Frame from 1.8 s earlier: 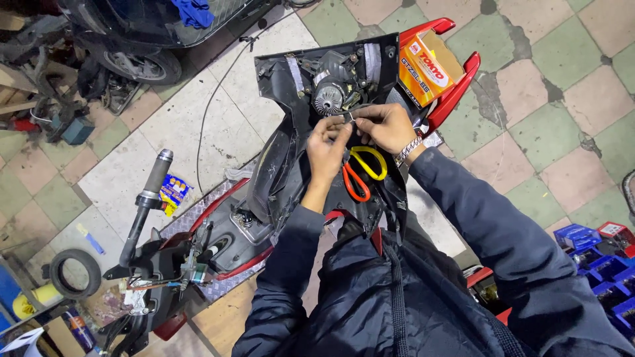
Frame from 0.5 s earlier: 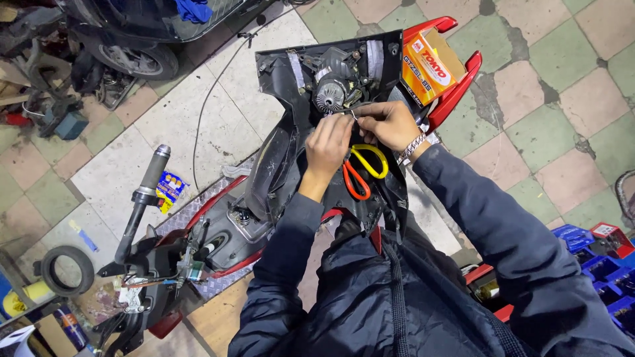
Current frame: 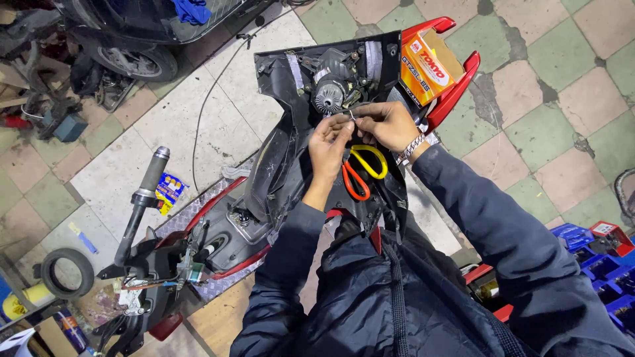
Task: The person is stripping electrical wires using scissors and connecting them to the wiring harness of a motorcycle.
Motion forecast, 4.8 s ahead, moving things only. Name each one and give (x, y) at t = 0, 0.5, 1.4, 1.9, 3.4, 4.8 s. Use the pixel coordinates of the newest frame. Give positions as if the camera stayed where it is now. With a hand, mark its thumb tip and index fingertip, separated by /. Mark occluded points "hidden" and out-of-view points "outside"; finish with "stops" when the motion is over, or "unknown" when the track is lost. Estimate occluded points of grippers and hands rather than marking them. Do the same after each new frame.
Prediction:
orange Tokyo battery box: (430, 65) (430, 65) (430, 65) (430, 65) (430, 65) (461, 34)
thin white electrical wire: (352, 116) (356, 113) (354, 119) (361, 128) (374, 124) (374, 124)
left hand: (352, 123)/(346, 116) (356, 118)/(353, 112) (351, 118)/(351, 118) (360, 123)/(363, 118) (432, 110)/(428, 110) (496, 41)/(493, 39)
right hand: (358, 121)/(352, 111) (358, 121)/(357, 109) (359, 129)/(357, 122) (365, 134)/(363, 138) (493, 69)/(491, 60) (493, 43)/(473, 22)

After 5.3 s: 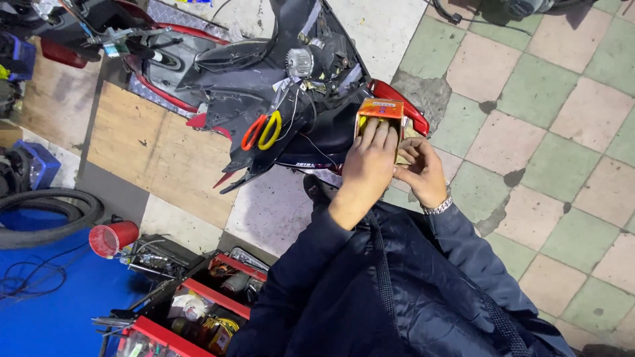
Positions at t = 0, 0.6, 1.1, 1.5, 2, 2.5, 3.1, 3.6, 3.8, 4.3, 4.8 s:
orange Tokyo battery box: (379, 124) (365, 125) (375, 130) (365, 129) (373, 129) stops
thin white electrical wire: (294, 111) (294, 111) (294, 111) (294, 111) (294, 111) (294, 111) (276, 124) (270, 112) (270, 112) (276, 122) (286, 118)
red heat-shrink sleeve: hidden hidden hidden hidden hidden hidden (218, 108) (251, 102) (250, 103) (250, 117) (258, 123)
left hand: (392, 163)/(394, 127) (372, 133)/(369, 128) (366, 129)/(366, 126) (328, 139)/(328, 137) (229, 122)/(226, 124) (233, 133)/(231, 124) (228, 118)/(233, 112) (255, 98)/(261, 96) (255, 98)/(260, 96) (265, 120)/(260, 112) (265, 130)/(260, 123)
right hand: (395, 167)/(406, 145) (376, 171)/(389, 149) (382, 153)/(395, 138) (372, 144)/(385, 135) (373, 139)/(390, 135) (300, 148)/(291, 128) (273, 124)/(271, 121) (267, 112)/(267, 111) (265, 110)/(265, 110) (269, 121)/(267, 99) (272, 125)/(276, 126)

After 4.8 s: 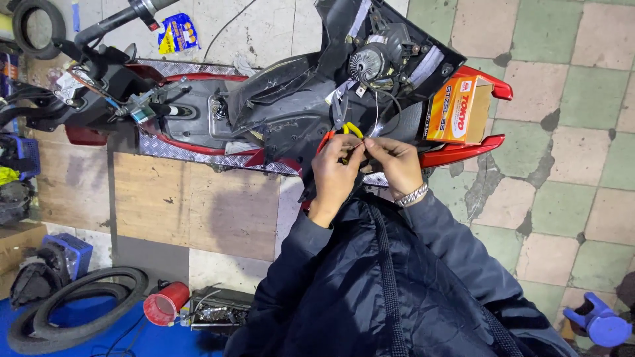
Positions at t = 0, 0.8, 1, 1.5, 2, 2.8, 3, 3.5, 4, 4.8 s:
scissors with red and yellow handles: (340, 127) (340, 127) (340, 127) (340, 127) (340, 127) (340, 127) (340, 127) (339, 132) (309, 135) (345, 127)
thin white electrical wire: (373, 127) (368, 131) (369, 129) (371, 129) (370, 129) (359, 121) (363, 125) (367, 129) stops
red heat-shrink sleeve: (364, 140) (374, 112) (375, 103) stops
left hand: (364, 145)/(359, 139) (363, 154)/(364, 147) (368, 155)/(369, 149) (365, 154)/(367, 151) (362, 154)/(366, 151) (346, 147)/(341, 138) (347, 157)/(343, 145) (335, 175)/(327, 145) (303, 167)/(298, 145) (359, 180)/(354, 165)
right hand: (366, 139)/(365, 139) (370, 116)/(379, 112) (373, 107)/(387, 108) (369, 106)/(381, 101) (373, 96)/(390, 91) (392, 166)/(393, 161) (382, 172)/(388, 166) (376, 180)/(377, 170) (388, 189)/(391, 183) (384, 252)/(384, 245)

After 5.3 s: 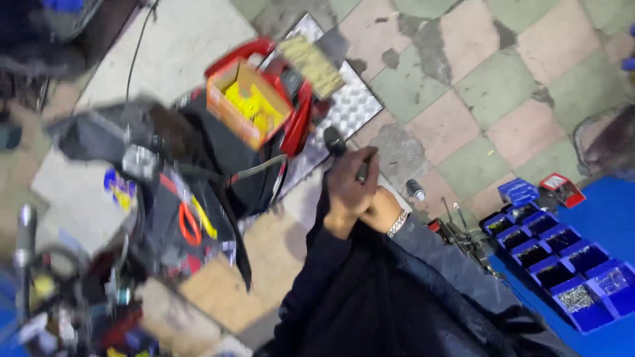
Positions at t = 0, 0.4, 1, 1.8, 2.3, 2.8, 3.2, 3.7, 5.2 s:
left hand: (377, 156)/(378, 150) (522, 67)/(530, 57) outside outside outside outside outside (589, 252)/(576, 247) (232, 306)/(253, 288)
right hand: (355, 208)/(360, 202) (457, 142)/(459, 134) outside (568, 223)/(564, 220) outside outside outside (607, 228)/(597, 225) (287, 299)/(285, 290)

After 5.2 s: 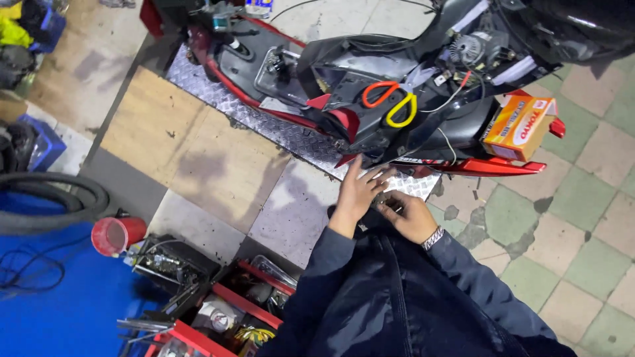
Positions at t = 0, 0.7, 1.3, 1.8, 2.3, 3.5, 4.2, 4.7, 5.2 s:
black motorcycle front fairing with headlight: (442, 77) (407, 54) (428, 67) (422, 57) (425, 60) (421, 55) (398, 54) (406, 62) (416, 71)
left hand: (360, 156)/(366, 169) (358, 149)/(351, 142) (358, 157)/(357, 147) (360, 152)/(363, 149) (383, 161)/(387, 159) (405, 139)/(400, 132) (328, 76)/(332, 70) (313, 4)/outside outside/(326, 9)
right hand: (380, 206)/(381, 200) (424, 172)/(424, 166) (393, 169)/(395, 168) (501, 146)/(497, 151) (503, 149)/(508, 149) (406, 149)/(420, 137) (374, 127)/(388, 115) unknown

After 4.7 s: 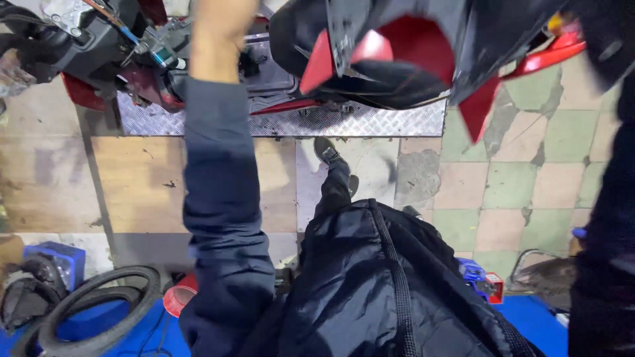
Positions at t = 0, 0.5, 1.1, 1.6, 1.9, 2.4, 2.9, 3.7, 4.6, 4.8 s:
black motorcycle front fairing with headlight: (434, 8) (462, 15) (424, 8) (413, 4) stops
thin white electrical wire: (464, 26) (464, 26) (464, 26) (464, 26) (464, 26) (430, 6) outside stops
lighter with orange-red top: (346, 22) (346, 22) (317, 3) (445, 57) (532, 23) (459, 21) (452, 7) stops
left hand: (305, 7)/outside outside (313, 12)/outside (449, 70)/(441, 57) (485, 17)/(464, 11) (427, 14)/(425, 11) (433, 6)/(432, 6) (428, 9)/(425, 14) stops

